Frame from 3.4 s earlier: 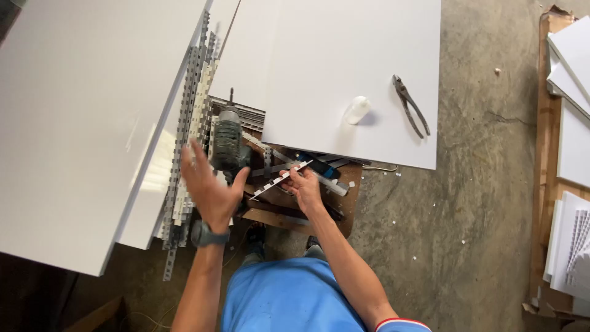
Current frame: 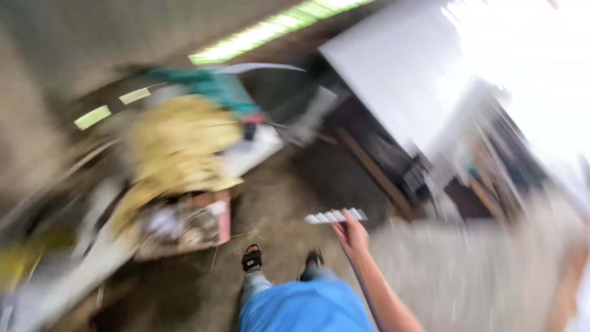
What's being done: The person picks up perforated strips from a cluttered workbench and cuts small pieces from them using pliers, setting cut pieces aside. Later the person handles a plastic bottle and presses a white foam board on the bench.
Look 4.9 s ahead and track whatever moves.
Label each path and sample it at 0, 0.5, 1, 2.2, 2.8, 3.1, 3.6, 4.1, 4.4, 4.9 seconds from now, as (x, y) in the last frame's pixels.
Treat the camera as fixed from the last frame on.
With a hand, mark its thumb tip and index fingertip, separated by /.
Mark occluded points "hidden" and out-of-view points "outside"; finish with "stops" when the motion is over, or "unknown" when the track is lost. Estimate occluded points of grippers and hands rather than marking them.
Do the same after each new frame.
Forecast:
short white perforated strip: (336, 217) (398, 243) (484, 258) (521, 205) (522, 207) (522, 207) (526, 214) stops
right hand: (349, 214)/(344, 214) (413, 253)/(410, 250) (495, 277)/(497, 271) (537, 233)/(529, 227) (539, 230)/(529, 225) (535, 229)/(526, 224) (536, 238)/(531, 233) (538, 238)/(533, 233) (536, 239)/(533, 235) (530, 237)/(531, 234)

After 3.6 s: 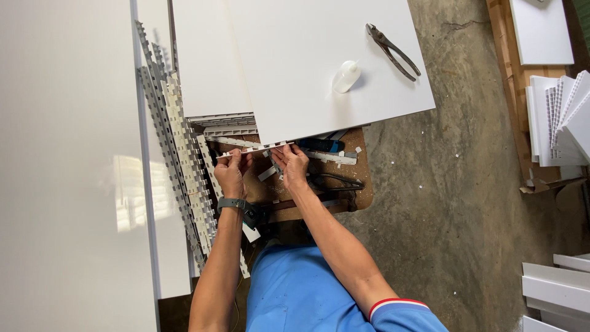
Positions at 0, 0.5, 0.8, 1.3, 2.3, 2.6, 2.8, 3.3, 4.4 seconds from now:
short white perforated strip: (255, 149) (257, 151) (257, 149) (255, 150) (256, 150) (256, 150) (255, 151) (255, 151) (277, 176)
left hand: (235, 150)/(237, 151) (238, 151)/(241, 153) (238, 149)/(241, 151) (236, 151)/(239, 151) (236, 151)/(238, 153) (235, 151)/(237, 153) (236, 151)/(237, 153) (236, 151)/(238, 152) (277, 183)/(280, 185)
right hand: (286, 144)/(281, 143) (287, 142)/(282, 141) (287, 144)/(284, 141) (284, 148)/(282, 143) (283, 143)/(282, 141) (286, 144)/(281, 139) (285, 143)/(282, 139) (287, 144)/(283, 141) (287, 172)/(281, 167)

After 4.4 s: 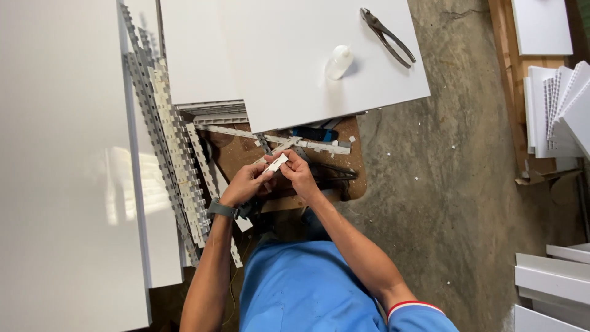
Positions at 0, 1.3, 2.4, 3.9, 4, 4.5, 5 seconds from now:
short white perforated strip: (272, 167) (302, 222) (270, 150) (262, 138) (262, 137) (265, 138) (269, 136)
left hand: (272, 174)/(275, 176) (285, 214)/(284, 209) (255, 148)/(251, 147) (250, 133)/(248, 137) (250, 133)/(248, 137) (253, 133)/(251, 138) (257, 132)/(254, 136)
right hand: (282, 163)/(277, 157) (337, 177)/(339, 155) (307, 144)/(299, 141) (300, 129)/(291, 134) (301, 130)/(292, 135) (305, 130)/(295, 135) (308, 128)/(298, 133)

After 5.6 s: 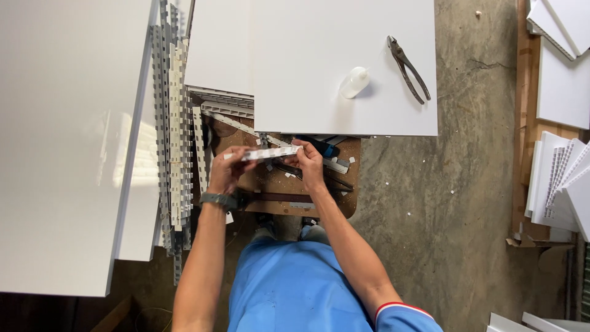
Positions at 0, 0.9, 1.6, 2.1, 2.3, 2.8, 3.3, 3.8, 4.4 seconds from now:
short white perforated strip: (264, 153) (285, 203) (282, 200) (301, 192) (296, 191) (301, 190) (305, 192) (300, 191) (298, 193)
dark long-handled metal snips: (324, 178) (324, 178) (329, 184) (347, 205) (342, 205) (354, 216) (345, 214) stops
left hand: (241, 149)/(243, 147) (276, 196)/(279, 184) (284, 197)/(285, 189) (305, 188)/(304, 181) (303, 185)/(302, 180) (307, 186)/(308, 180) (307, 190)/(306, 184) (301, 189)/(299, 185) (298, 190)/(298, 189)
right hand: (300, 146)/(293, 142) (331, 189)/(335, 171) (340, 208)/(334, 208) (368, 237)/(341, 225) (364, 238)/(336, 220) (372, 249)/(345, 200) (360, 245)/(335, 215) (364, 248)/(335, 206) (366, 249)/(333, 207)

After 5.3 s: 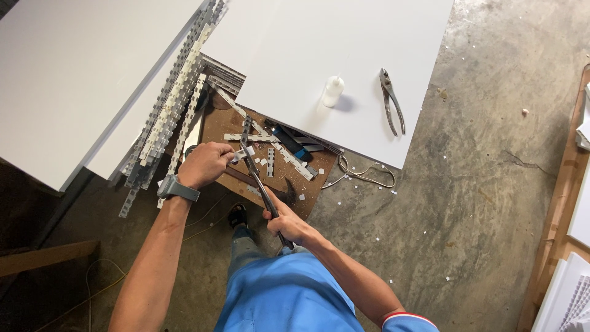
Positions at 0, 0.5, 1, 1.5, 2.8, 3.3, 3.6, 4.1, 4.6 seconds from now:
short white perforated strip: (231, 160) (232, 159) (233, 159) (231, 160) (238, 155) (226, 122) (225, 118) (224, 111) (229, 118)
dark long-handled metal snips: (263, 192) (263, 192) (265, 188) (263, 188) (288, 173) (279, 168) (283, 174) stops
left hand: (231, 154)/(233, 159) (232, 155)/(233, 159) (233, 154)/(235, 162) (233, 153)/(234, 155) (239, 137)/(248, 132) (237, 123)/(239, 122) (235, 116)/(234, 115) (230, 112)/(232, 102) (227, 119)/(229, 114)
right hand: (273, 230)/(259, 183) (273, 229)/(258, 184) (272, 215)/(264, 187) (269, 217)/(261, 203) (289, 188)/(300, 160) (274, 172)/(281, 164) (250, 133)/(247, 133) (250, 121)/(250, 122) (252, 125)/(250, 125)

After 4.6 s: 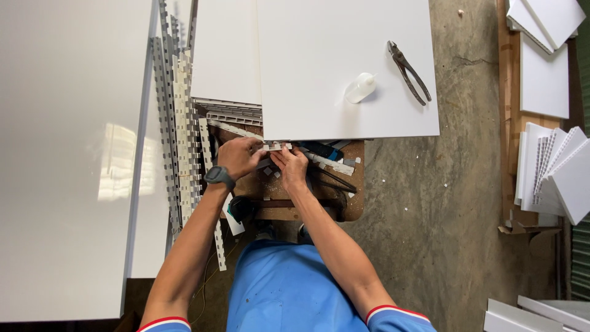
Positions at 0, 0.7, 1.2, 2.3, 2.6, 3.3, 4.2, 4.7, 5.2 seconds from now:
short white perforated strip: (260, 148) (235, 201) (307, 218) (334, 210) (331, 217) (341, 220) (326, 235) (332, 235) (337, 236)
steel slip-joint pliers: (407, 71) (407, 71) (418, 74) (411, 237) (400, 244) (388, 234) (392, 237) (397, 251) (387, 242)
left hand: (262, 150)/(259, 144) (232, 205)/(233, 192) (303, 222)/(297, 207) (333, 214)/(328, 196) (330, 222)/(327, 207) (342, 224)/(343, 206) (312, 237)/(320, 214) (328, 236)/(328, 212) (332, 239)/(337, 218)
right hand: (286, 146)/(282, 145) (323, 182)/(325, 168) (407, 92)/(427, 76) (442, 253)/(413, 250) (426, 251)/(404, 252) (402, 217)/(410, 240) (406, 232)/(411, 243) (418, 248)/(403, 257) (400, 229)/(404, 241)

